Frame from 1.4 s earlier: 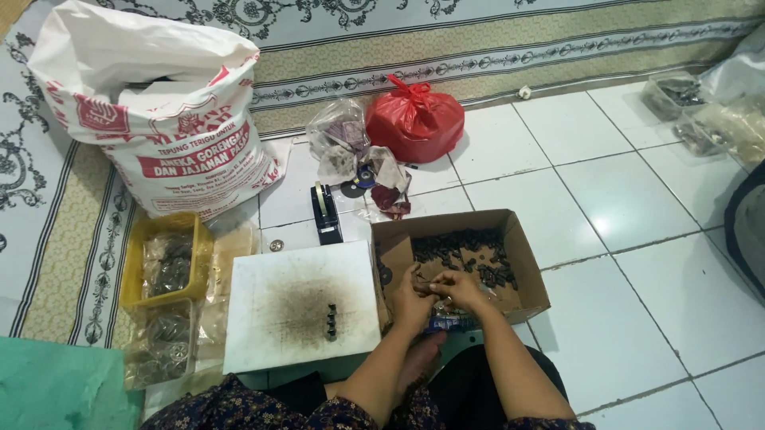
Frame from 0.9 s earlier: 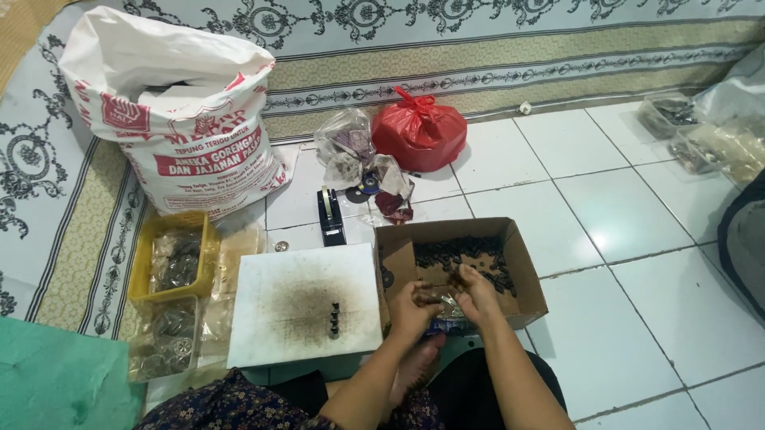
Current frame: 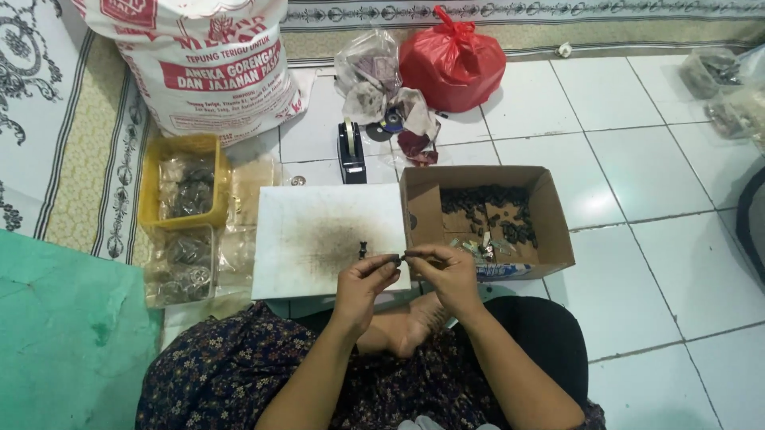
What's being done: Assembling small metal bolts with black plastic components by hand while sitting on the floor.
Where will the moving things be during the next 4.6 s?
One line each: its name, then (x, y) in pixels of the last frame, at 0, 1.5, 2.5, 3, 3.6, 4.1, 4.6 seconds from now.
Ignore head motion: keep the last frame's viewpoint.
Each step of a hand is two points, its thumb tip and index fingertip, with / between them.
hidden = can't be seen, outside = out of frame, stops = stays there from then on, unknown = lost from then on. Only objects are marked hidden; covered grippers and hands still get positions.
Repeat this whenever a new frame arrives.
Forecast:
bolt with black plastic cap: (398, 258) (374, 242) stops
left hand: (396, 262)/(397, 254) (373, 241)/(372, 236) (351, 238)/(355, 226) (439, 226)/(439, 216) (467, 255)/(470, 249) (464, 248)/(465, 244) (468, 248)/(471, 242)
right hand: (407, 262)/(406, 251) (383, 246)/(381, 237) (381, 245)/(377, 238) (482, 228)/(479, 218) (486, 253)/(489, 252) (472, 252)/(470, 242) (502, 226)/(503, 225)

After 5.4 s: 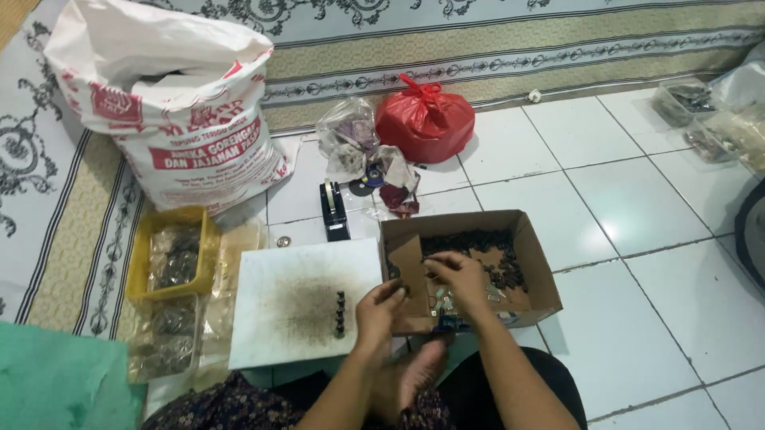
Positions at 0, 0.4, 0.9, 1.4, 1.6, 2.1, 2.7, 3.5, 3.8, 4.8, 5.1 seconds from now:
bolt with black plastic cap: (400, 287) (369, 309) (365, 322) (366, 326) (367, 325) (343, 299) (343, 283) stops
left hand: (404, 290)/(397, 280) (369, 309)/(371, 301) (367, 316)/(369, 309) (372, 318)/(374, 312) (371, 318)/(373, 312) (344, 295)/(346, 290) (333, 284)/(338, 272) (322, 279)/(324, 270) (413, 283)/(413, 271) (455, 300)/(455, 292) (450, 291)/(452, 268)
right hand: (423, 265)/(428, 257) (377, 301)/(377, 296) (375, 313)/(376, 309) (375, 329)/(374, 321) (377, 325)/(375, 316) (356, 306)/(356, 291) (356, 281)/(355, 276) (395, 277)/(391, 271) (465, 265)/(465, 257) (480, 274)/(479, 264) (463, 276)/(461, 267)

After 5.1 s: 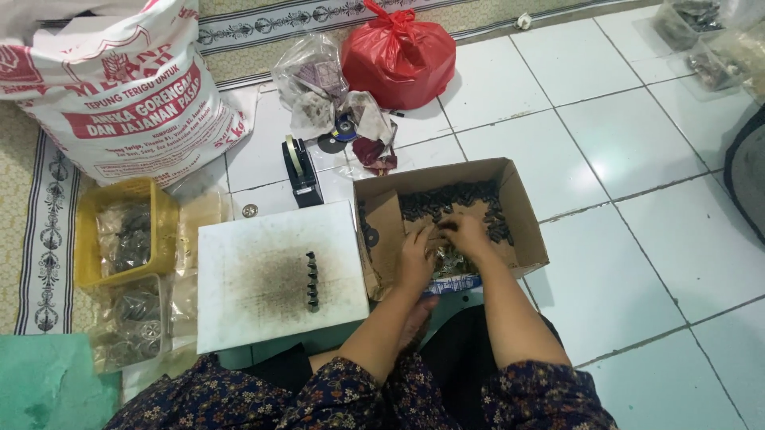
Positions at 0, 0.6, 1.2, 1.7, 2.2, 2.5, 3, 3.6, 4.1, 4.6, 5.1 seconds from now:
bolt with black plastic cap: hidden (421, 249) (399, 274) (336, 306) (332, 312) (331, 315) (344, 326) (335, 317) (288, 303) (292, 291) (303, 300)
left hand: (430, 252)/(431, 227) (419, 246)/(418, 244) (408, 271)/(402, 265) (333, 306)/(338, 294) (333, 303)/(344, 296) (333, 302)/(344, 297) (349, 312)/(357, 307) (336, 311)/(342, 304) (290, 300)/(297, 290) (293, 287)/(297, 284) (292, 295)/(290, 283)
right hand: (444, 234)/(441, 224) (428, 246)/(429, 239) (447, 228)/(444, 227) (371, 281)/(378, 269) (337, 306)/(330, 297) (333, 311)/(324, 307) (348, 337)/(341, 321) (339, 319)/(334, 310) (289, 305)/(287, 297) (299, 290)/(298, 283) (309, 299)/(309, 293)

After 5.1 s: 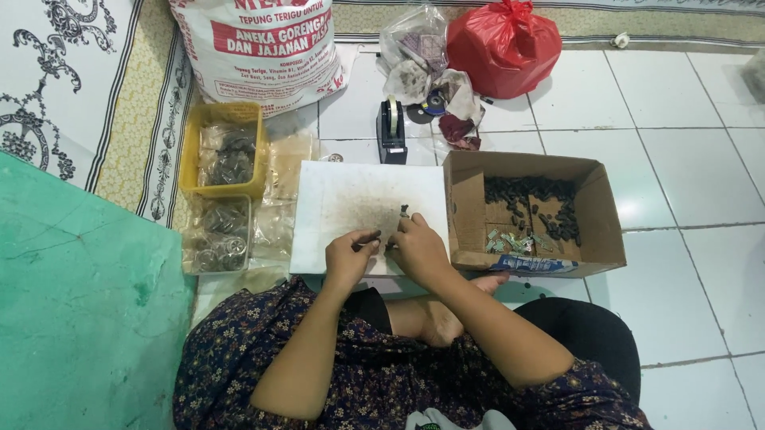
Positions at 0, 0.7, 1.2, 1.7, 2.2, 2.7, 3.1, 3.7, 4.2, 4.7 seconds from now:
bolt with black plastic cap: hidden hidden hidden hidden (494, 226) (459, 243) (430, 259) (439, 267) (443, 277) (442, 278)
left hand: (376, 243)/(373, 233) (475, 236)/(477, 225) (503, 240)/(499, 238) (512, 236)/(510, 231) (489, 229)/(490, 225) (457, 249)/(455, 236) (426, 263)/(425, 251) (433, 267)/(430, 261) (439, 275)/(436, 269) (439, 278)/(436, 270)
right hand: (393, 250)/(394, 245) (541, 208)/(541, 200) (566, 222)/(567, 215) (531, 215)/(531, 208) (491, 225)/(490, 219) (476, 235)/(482, 226) (446, 255)/(444, 249) (445, 269)/(441, 261) (445, 279)/(443, 266) (440, 277)/(438, 266)

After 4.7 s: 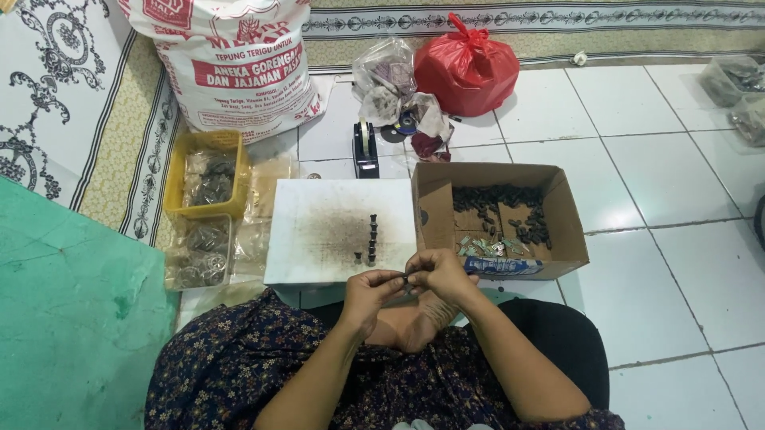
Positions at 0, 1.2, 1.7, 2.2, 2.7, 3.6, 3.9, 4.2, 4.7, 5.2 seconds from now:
bolt with black plastic cap: (406, 279) (356, 241) stops
bolt with black plastic cap: hidden hidden hidden hidden hidden (469, 222) (428, 245) (405, 265) (398, 266) (406, 281)
left hand: (404, 280)/(403, 274) (348, 232)/(346, 226) (414, 198)/(412, 188) (476, 222)/(481, 220) (474, 219)/(479, 220) (471, 225)/(465, 221) (430, 244)/(426, 240) (402, 258)/(406, 257) (393, 261)/(401, 261) (405, 278)/(408, 277)
right hand: (406, 280)/(405, 270) (364, 239)/(360, 239) (451, 206)/(446, 200) (492, 224)/(495, 220) (488, 230)/(492, 229) (469, 206)/(472, 206) (455, 222)/(462, 222) (422, 244)/(428, 235) (401, 262)/(399, 248) (413, 280)/(409, 271)

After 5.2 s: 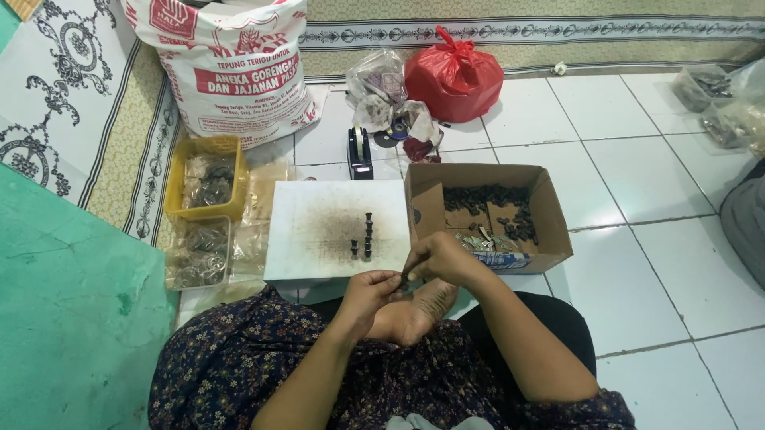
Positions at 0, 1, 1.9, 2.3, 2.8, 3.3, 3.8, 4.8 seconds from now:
bolt with black plastic cap: (403, 279) (395, 268) (362, 239) (348, 230) (350, 234) (353, 237) stops
left hand: (402, 277)/(404, 276) (389, 266)/(391, 266) (359, 237)/(359, 237) (347, 228)/(347, 227) (338, 229)/(340, 228) (348, 236)/(349, 234) (344, 220)/(342, 216) (490, 235)/(490, 232)
right hand: (409, 278)/(405, 269) (395, 267)/(397, 260) (364, 240)/(363, 234) (350, 230)/(348, 227) (357, 235)/(356, 230) (363, 237)/(360, 236) (391, 214)/(387, 210) (509, 227)/(512, 227)

